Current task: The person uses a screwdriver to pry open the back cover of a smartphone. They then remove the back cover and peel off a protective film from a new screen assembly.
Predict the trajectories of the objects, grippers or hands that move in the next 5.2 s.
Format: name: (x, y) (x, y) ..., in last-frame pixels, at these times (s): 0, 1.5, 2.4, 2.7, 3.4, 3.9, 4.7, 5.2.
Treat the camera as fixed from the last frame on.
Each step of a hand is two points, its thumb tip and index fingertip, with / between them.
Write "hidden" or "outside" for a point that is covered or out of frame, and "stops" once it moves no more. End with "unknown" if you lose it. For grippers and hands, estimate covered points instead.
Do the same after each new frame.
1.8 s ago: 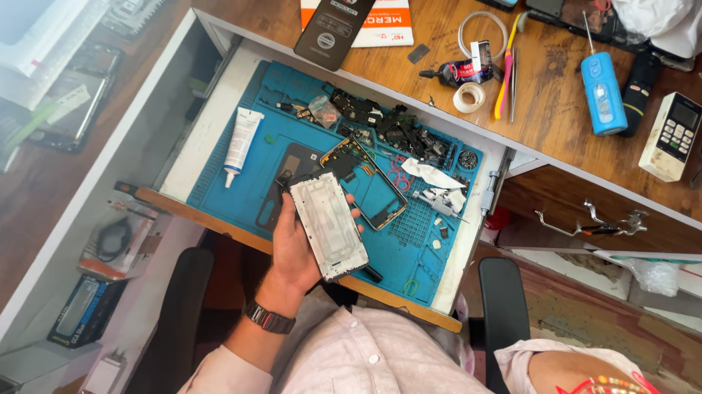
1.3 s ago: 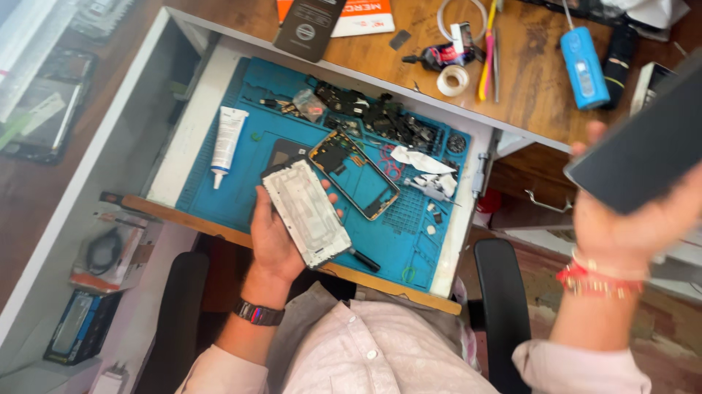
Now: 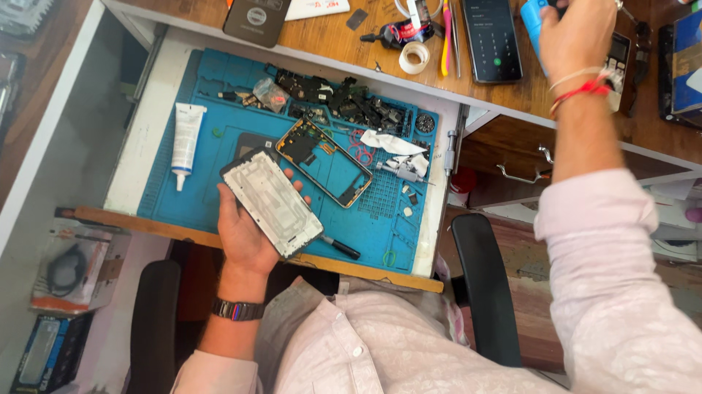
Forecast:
phone chassis with silver plate: (272, 204) (293, 187) (296, 187) (295, 187) (285, 180) (282, 177) (256, 176) (246, 178)
blue electric screwdriver tool: (539, 24) (343, 273) (343, 272) (343, 273) (342, 274) stops
left hand: (218, 183)/(270, 159) (249, 163)/(302, 148) (256, 160)/(308, 151) (255, 159)/(308, 150) (240, 158)/(293, 141) (234, 157)/(289, 138) (204, 172)/(250, 131) (193, 180)/(238, 135)
right hand: (540, 20)/(552, 10) (346, 283)/(316, 240) (346, 284)/(315, 244) (347, 287)/(313, 249) (347, 287)/(315, 248) (345, 292)/(313, 252) (345, 289)/(314, 243) (344, 287)/(313, 242)

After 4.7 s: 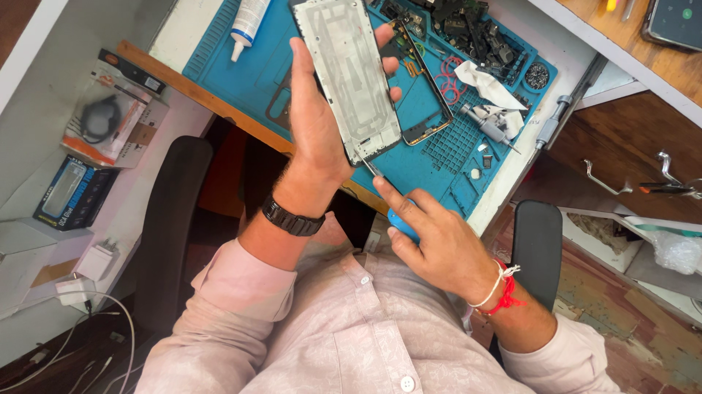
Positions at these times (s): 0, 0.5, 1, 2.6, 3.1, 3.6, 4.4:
left hand: (292, 45)/(359, 13) (277, 50)/(344, 13) (276, 50)/(343, 11) (279, 53)/(346, 18) (279, 52)/(345, 18) (280, 52)/(346, 15) (288, 55)/(351, 20)

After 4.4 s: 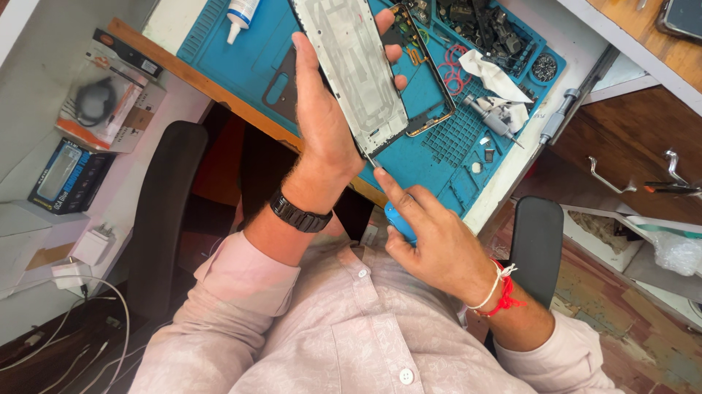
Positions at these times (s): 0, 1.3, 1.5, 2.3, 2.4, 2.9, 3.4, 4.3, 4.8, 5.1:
phone chassis with silver plate: (352, 69) (338, 70) (340, 70) (344, 68) (345, 68) (348, 69) (343, 67) (348, 67) (345, 70) (342, 70)
left hand: (293, 40)/(359, 5) (279, 52)/(345, 12) (280, 52)/(347, 11) (274, 35)/(358, 4) (273, 35)/(358, 5) (275, 37)/(361, 7) (272, 38)/(361, 12) (279, 33)/(367, 13) (279, 40)/(358, 11) (275, 41)/(361, 14)

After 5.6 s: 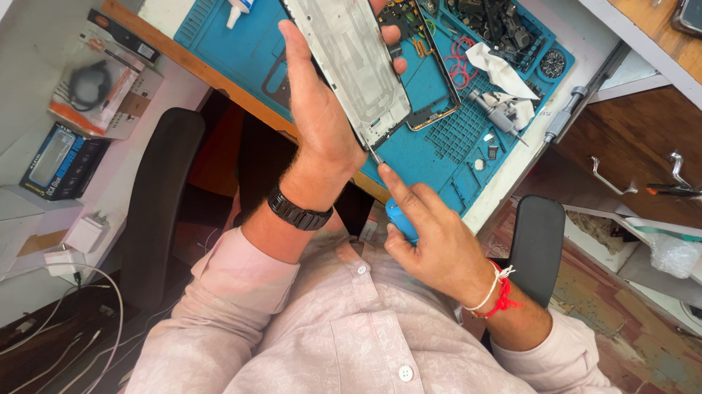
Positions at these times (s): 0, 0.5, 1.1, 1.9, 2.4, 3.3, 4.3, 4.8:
phone chassis with silver plate: (347, 60) (350, 60) (353, 60) (349, 78) (359, 85) (357, 93) (392, 103) (394, 102)
blue electric screwdriver tool: (401, 219) (416, 210) (402, 220) (504, 186) outside outside outside hidden
small gray razor blade: hidden hidden hidden hidden hidden hidden (485, 127) (389, 146)
left hand: (277, 29)/(368, 4) (278, 24)/(371, 5) (281, 25)/(376, 10) (301, 35)/(369, 16) (314, 39)/(376, 30) (315, 43)/(377, 37) (348, 53)/(419, 51) (353, 61)/(416, 60)
right hand: (392, 232)/(385, 163) (402, 221)/(401, 153) (394, 233)/(386, 165) (489, 187)/(516, 135) outside outside (496, 129)/(488, 112) (396, 152)/(395, 137)

